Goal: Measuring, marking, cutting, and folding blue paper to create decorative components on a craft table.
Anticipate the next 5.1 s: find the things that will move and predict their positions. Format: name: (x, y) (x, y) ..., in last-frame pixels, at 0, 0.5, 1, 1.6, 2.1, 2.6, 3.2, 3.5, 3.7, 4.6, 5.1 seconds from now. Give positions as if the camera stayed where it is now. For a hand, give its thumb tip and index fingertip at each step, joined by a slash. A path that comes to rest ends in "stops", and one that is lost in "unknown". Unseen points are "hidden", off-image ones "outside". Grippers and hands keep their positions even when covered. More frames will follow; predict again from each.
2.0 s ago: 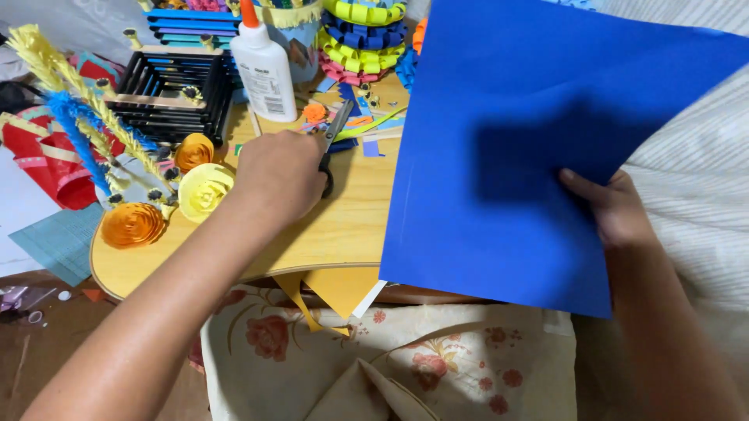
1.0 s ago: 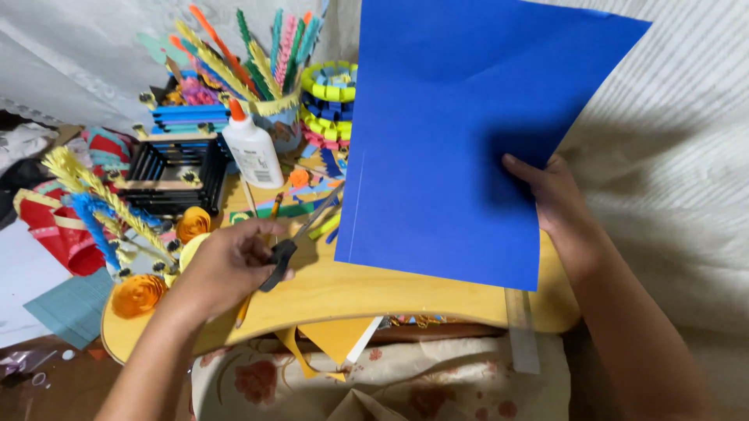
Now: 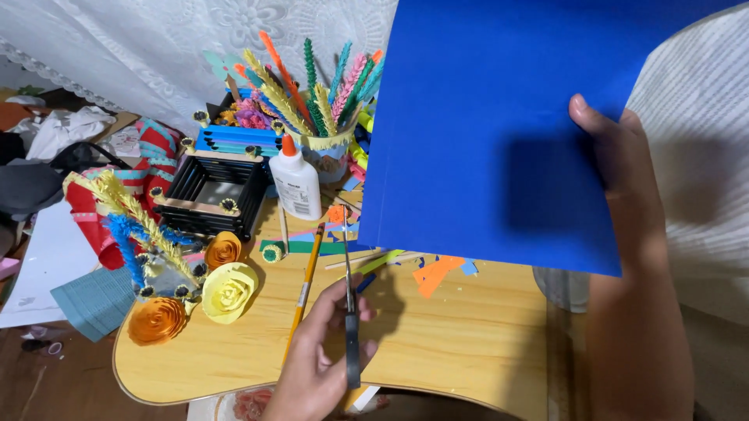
black-handled scissors: (350, 304) (376, 317) (379, 292) (383, 293) (382, 291) (382, 291) (380, 294) (381, 293) (381, 293) (387, 284) (384, 284)
large blue paper sheet: (509, 123) (511, 129) (502, 142) (500, 148) (502, 148) (501, 148) (502, 146) (506, 143) (506, 142) (509, 149) (502, 148)
left hand: (376, 341)/(365, 284) (393, 355)/(388, 292) (392, 331)/(382, 271) (391, 328)/(384, 265) (392, 330)/(381, 263) (389, 328)/(382, 265) (388, 333)/(380, 277) (381, 336)/(381, 280) (380, 338)/(381, 283) (402, 322)/(394, 290) (394, 325)/(384, 284)
right hand: (571, 99)/(560, 75) (578, 101)/(573, 77) (584, 103)/(576, 70) (581, 108)/(573, 65) (580, 109)/(571, 73) (578, 108)/(569, 71) (582, 110)/(572, 80) (586, 106)/(577, 76) (586, 106)/(577, 81) (586, 112)/(578, 78) (582, 113)/(578, 83)

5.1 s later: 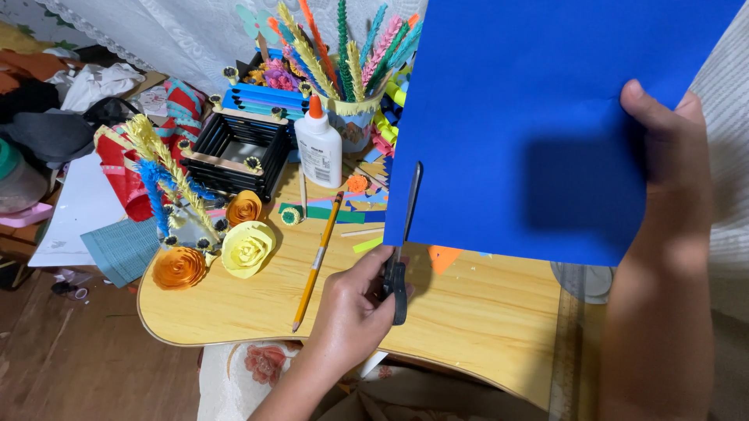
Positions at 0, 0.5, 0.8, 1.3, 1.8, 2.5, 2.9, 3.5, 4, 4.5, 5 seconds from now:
black-handled scissors: (399, 250) (402, 249) (406, 241) (407, 242) (404, 246) (401, 230) (401, 230) (395, 257) (390, 263) (384, 253) (389, 248)
large blue paper sheet: (532, 123) (533, 120) (535, 117) (533, 118) (530, 120) (517, 120) (516, 122) (539, 113) (548, 126) (534, 126) (524, 134)
left hand: (405, 291)/(399, 251) (417, 285)/(411, 250) (420, 276)/(414, 241) (418, 275)/(411, 228) (416, 277)/(414, 240) (417, 264)/(413, 231) (414, 264)/(411, 232) (398, 287)/(400, 240) (387, 297)/(389, 237) (378, 287)/(372, 224) (390, 283)/(387, 224)
right hand: (625, 87)/(623, 57) (628, 91)/(631, 61) (627, 94)/(626, 59) (626, 92)/(623, 57) (620, 96)/(618, 59) (605, 105)/(605, 61) (604, 107)/(605, 59) (648, 140)/(661, 73) (640, 118)/(657, 42) (628, 118)/(653, 46) (611, 124)/(622, 62)

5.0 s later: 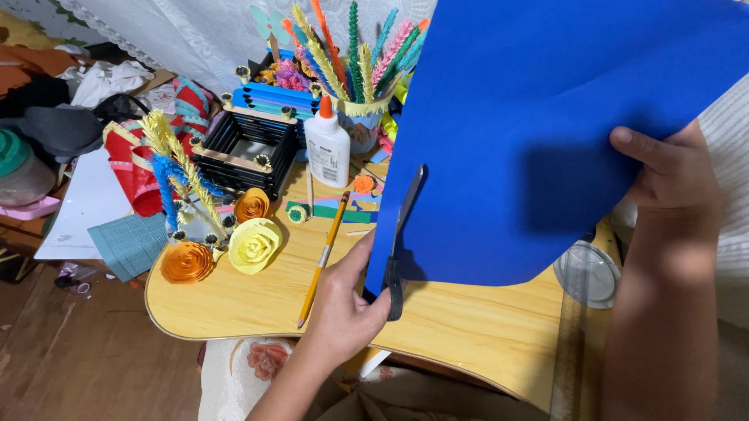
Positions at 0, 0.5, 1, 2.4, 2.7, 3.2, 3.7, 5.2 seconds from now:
large blue paper sheet: (529, 138) (525, 140) (516, 151) (477, 184) (483, 193) (489, 195) (487, 201) (478, 211)
left hand: (395, 281)/(393, 223) (399, 283)/(392, 235) (394, 290)/(389, 243) (385, 284)/(380, 232) (384, 284)/(381, 227) (389, 290)/(385, 234) (380, 297)/(384, 243) (380, 298)/(378, 246)
right hand: (615, 130)/(627, 69) (608, 134)/(614, 78) (644, 133)/(636, 80) (529, 46)/(530, 64) (548, 49)/(548, 70) (560, 48)/(562, 68) (553, 51)/(554, 70) (523, 70)/(525, 88)

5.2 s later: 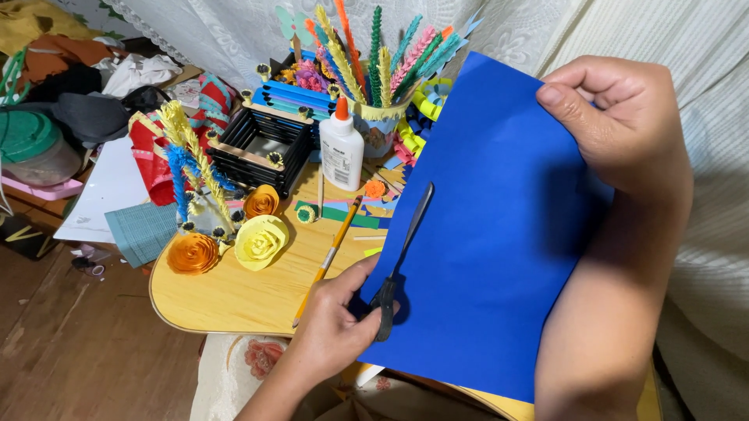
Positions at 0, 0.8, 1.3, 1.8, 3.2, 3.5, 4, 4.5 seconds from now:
black-handled scissors: (396, 269) (400, 285) (401, 287) (397, 290) (409, 267) (408, 266) (408, 265) (416, 256)
large blue paper sheet: (486, 228) (483, 250) (485, 255) (484, 259) (472, 264) (472, 264) (469, 271) (468, 273)
left hand: (379, 309)/(381, 255) (384, 316)/(399, 255) (393, 311)/(403, 253) (382, 313)/(398, 259) (400, 295)/(411, 238) (396, 294)/(409, 238) (394, 298)/(410, 242) (401, 287)/(420, 232)
right hand: (542, 87)/(543, 105) (523, 146)/(514, 120) (518, 157)/(502, 128) (517, 162)/(500, 128) (496, 173)/(474, 135) (494, 173)/(473, 135) (492, 174)/(477, 143) (487, 175)/(465, 147)

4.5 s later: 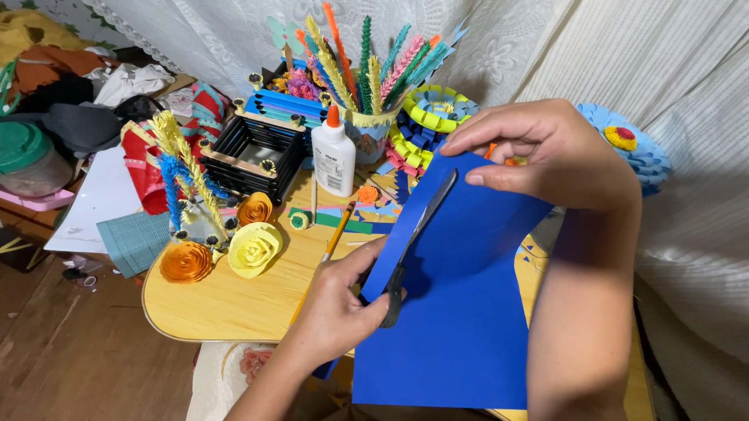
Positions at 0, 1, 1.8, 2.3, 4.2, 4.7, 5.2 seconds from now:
black-handled scissors: (403, 260) (407, 253) (410, 254) (400, 248) (210, 350) outside (275, 369)
large blue paper sheet: (453, 275) (454, 275) (454, 276) (454, 275) hidden outside (361, 419)
narrow blue paper strip: hidden hidden hidden hidden hidden (374, 384) (413, 320)
left hand: (389, 290)/(406, 236) (395, 283)/(411, 232) (400, 279)/(412, 231) (386, 285)/(403, 234) (252, 418)/(196, 323) outside/(204, 394) (228, 407)/(289, 315)

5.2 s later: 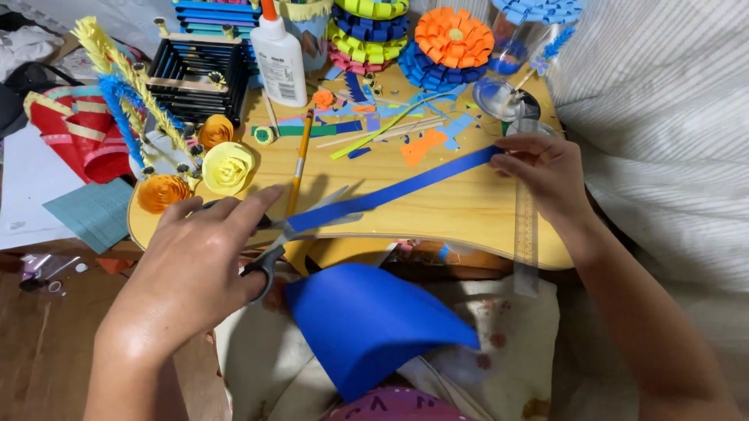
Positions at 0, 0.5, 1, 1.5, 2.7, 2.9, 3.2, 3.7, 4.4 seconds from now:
black-handled scissors: (284, 237) (306, 122) (409, 143) (408, 156) (448, 146) (448, 146) (448, 146) (448, 146) hidden
narrow blue paper strip: (392, 192) (450, 133) (469, 198) (428, 201) (434, 165) (445, 168) (460, 173) (439, 123) (432, 168)
left hand: (253, 279)/(283, 189) (290, 164)/(284, 92) (382, 155)/(385, 142) (381, 160)/(385, 156) (433, 140)/(447, 139) (449, 156)/(449, 158) (453, 162)/(453, 160) (428, 144)/(427, 147) (423, 123)/(419, 139)
right hand: (493, 160)/(497, 145) (541, 80)/(546, 67) (504, 91)/(503, 65) (439, 106)/(442, 75) (443, 103)/(447, 56) (446, 100)/(449, 58) (452, 93)/(456, 57) (463, 69)/(459, 55) (441, 96)/(417, 86)

